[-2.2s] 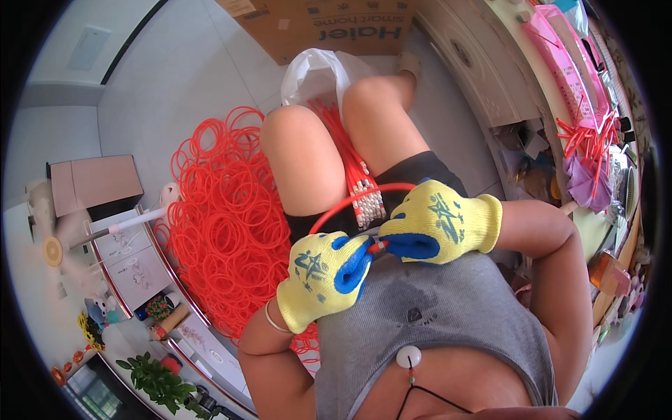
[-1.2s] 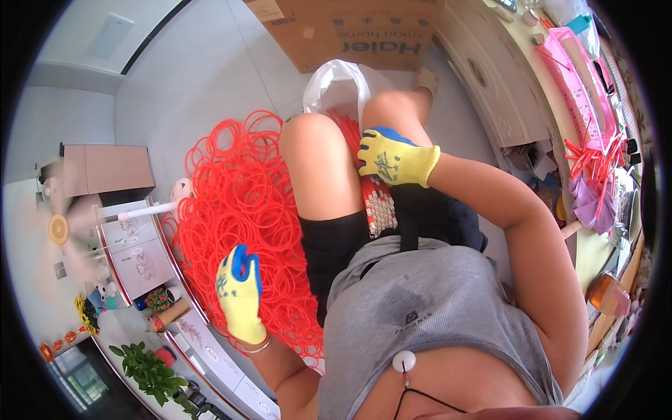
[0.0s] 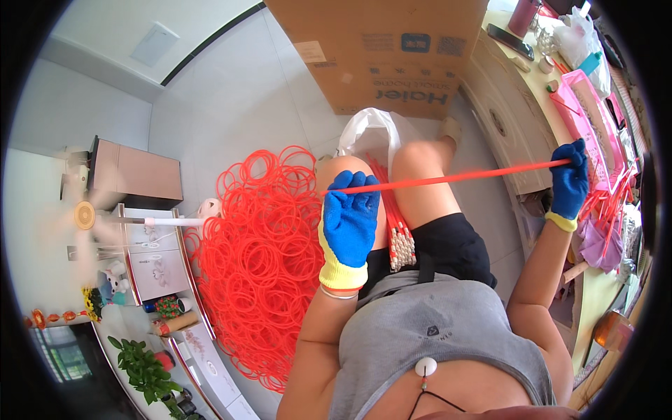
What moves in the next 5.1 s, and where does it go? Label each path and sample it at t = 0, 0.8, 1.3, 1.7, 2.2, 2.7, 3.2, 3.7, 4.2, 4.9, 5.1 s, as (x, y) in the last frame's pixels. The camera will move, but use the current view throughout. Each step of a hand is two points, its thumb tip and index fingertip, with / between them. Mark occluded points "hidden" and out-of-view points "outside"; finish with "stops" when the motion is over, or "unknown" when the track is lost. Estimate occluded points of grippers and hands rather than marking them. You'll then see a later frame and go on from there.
red plastic tube: (454, 177) (401, 236) (405, 235) (407, 238) (392, 246) (248, 251) hidden hidden hidden hidden hidden
red plastic tube: hidden hidden hidden hidden hidden hidden (385, 194) (499, 180) (420, 163) (418, 208) (424, 200)
left hand: (327, 199)/(343, 176) (375, 312)/(376, 299) (392, 296)/(393, 287) (394, 291)/(397, 281) (388, 294)/(389, 288) (245, 289)/(238, 283) (311, 259)/(311, 248) (365, 204)/(387, 188) (283, 203)/(296, 177) (231, 229)/(238, 244) (219, 228)/(236, 247)
right hand: (582, 157)/(580, 139) (468, 276)/(453, 262) (425, 293)/(414, 276) (428, 289)/(412, 276) (423, 295)/(405, 278) (411, 222)/(396, 214) (413, 220)/(407, 211) (633, 151)/(634, 145) (545, 130)/(541, 118) (543, 122)/(542, 112) (556, 132)/(547, 100)

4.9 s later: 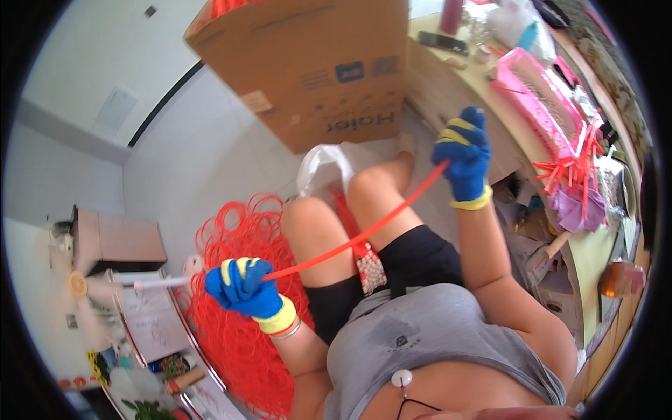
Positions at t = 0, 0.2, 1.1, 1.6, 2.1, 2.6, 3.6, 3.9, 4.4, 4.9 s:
red plastic tube: (362, 236) (365, 229) (355, 262) (362, 262) (370, 264) (359, 267) (346, 278) (342, 287) (339, 285) (313, 254)
left hand: (208, 284)/(218, 296) (199, 284)/(218, 298) (344, 341)/(342, 325) (361, 318)/(362, 305) (364, 317)/(367, 305) (360, 311)/(358, 301) (347, 321)/(347, 310) (353, 337)/(351, 328) (312, 316)/(318, 313) (287, 299)/(286, 276)
right hand: (481, 115)/(476, 106) (494, 121)/(477, 93) (421, 309)/(401, 295) (406, 305)/(380, 292) (405, 306)/(384, 293) (400, 299)/(377, 288) (386, 311)/(364, 298) (389, 325)/(365, 316) (360, 291)/(330, 258) (344, 260)/(329, 256)

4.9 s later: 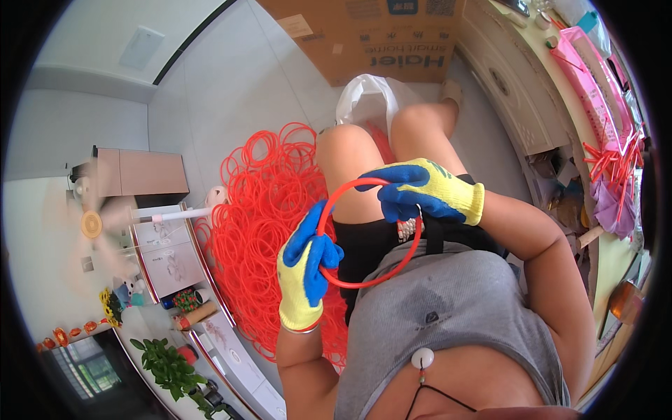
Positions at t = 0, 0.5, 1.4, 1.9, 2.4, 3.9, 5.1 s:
red plastic tube: (352, 186) (269, 242) hidden hidden hidden hidden hidden
left hand: (315, 235)/(317, 209) (241, 267)/(239, 257) (375, 219)/(372, 186) (442, 200)/(427, 152) (444, 194)/(428, 151) (270, 148)/(297, 113) (367, 241)/(369, 199)
right hand: (388, 196)/(369, 191) (417, 184)/(402, 172) (440, 138)/(386, 155) (443, 153)/(396, 149) (434, 134)/(387, 150) (412, 169)/(392, 148) (598, 50)/(575, 15)

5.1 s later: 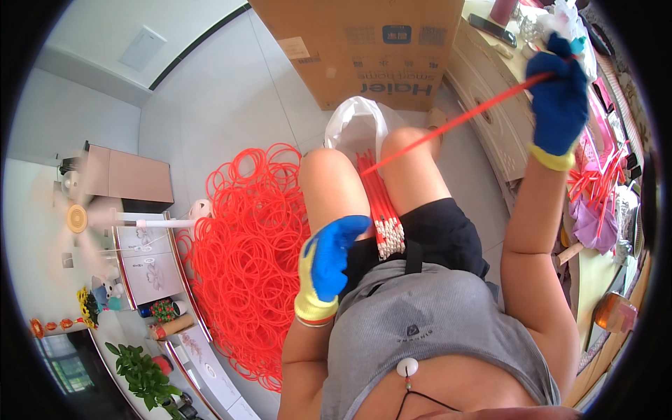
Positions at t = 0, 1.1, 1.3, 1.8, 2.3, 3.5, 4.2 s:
red plastic tube: (460, 120) (393, 153) (385, 155) (380, 181) (382, 220) stops
left hand: (349, 255)/(351, 217) (261, 201)/(255, 167) (263, 199)/(257, 163) (216, 227)/(235, 240) (361, 307)/(368, 285) (373, 284)/(376, 265) (371, 287)/(375, 267)
right hand: (575, 75)/(555, 44) (508, 115)/(506, 105) (500, 119)/(497, 107) (508, 110)/(507, 111) (445, 276)/(434, 260) (417, 274)/(402, 259) (416, 279)/(399, 257)

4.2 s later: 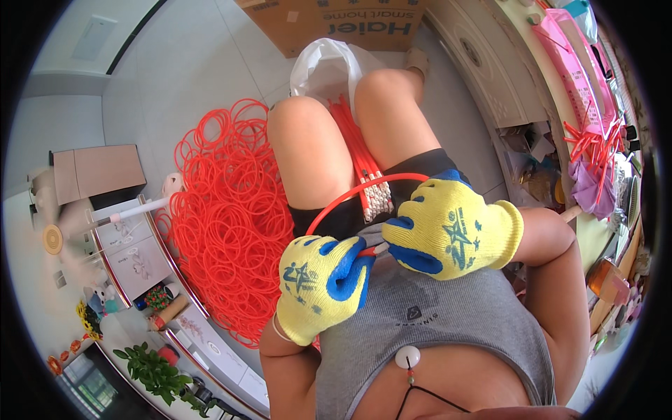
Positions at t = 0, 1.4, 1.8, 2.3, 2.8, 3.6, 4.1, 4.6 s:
red plastic tube: (363, 186) (352, 207) (349, 208) (320, 165) (210, 205) hidden hidden hidden
red plastic tube: hidden hidden hidden hidden hidden hidden (456, 84) (492, 89)
red plastic tube: hidden hidden hidden hidden hidden hidden (471, 95) (508, 101)
left hand: (357, 266)/(359, 243) (347, 266)/(356, 242) (354, 271)/(362, 251) (266, 215)/(281, 204) (193, 246)/(200, 236) (255, 210)/(249, 196) (319, 157)/(344, 135) (342, 158)/(371, 148)
right hand: (409, 255)/(387, 230) (401, 257)/(380, 243) (399, 265)/(376, 252) (371, 134)/(336, 125) (392, 154)/(371, 136) (375, 165)/(357, 153) (607, 66)/(606, 61) (626, 113)/(628, 123)

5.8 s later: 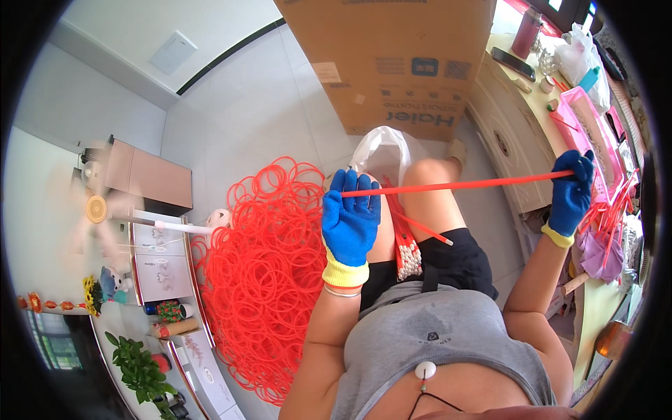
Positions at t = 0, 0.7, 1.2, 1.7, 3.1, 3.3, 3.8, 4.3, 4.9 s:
red plastic tube: (460, 185) (437, 235) (404, 239) (402, 241) (400, 263) (393, 264) (390, 268) (342, 267) hidden
red plastic tube: (407, 219) (407, 219) (407, 219) (407, 219) (407, 219) (407, 219) (407, 219) (407, 219) (464, 176)
left hand: (324, 200)/(337, 176) (274, 284)/(288, 289) (391, 305)/(397, 287) (388, 301)/(397, 287) (387, 308)/(397, 292) (380, 300)/(388, 282) (377, 314)/(385, 297) (291, 302)/(295, 284) (347, 268)/(353, 256)
right hand: (586, 164)/(588, 152) (555, 182)/(540, 203) (432, 296)/(425, 279) (432, 305)/(415, 282) (427, 304)/(412, 286) (424, 296)/(406, 272) (418, 312)/(396, 290) (437, 241)/(421, 213) (548, 149)/(533, 111)

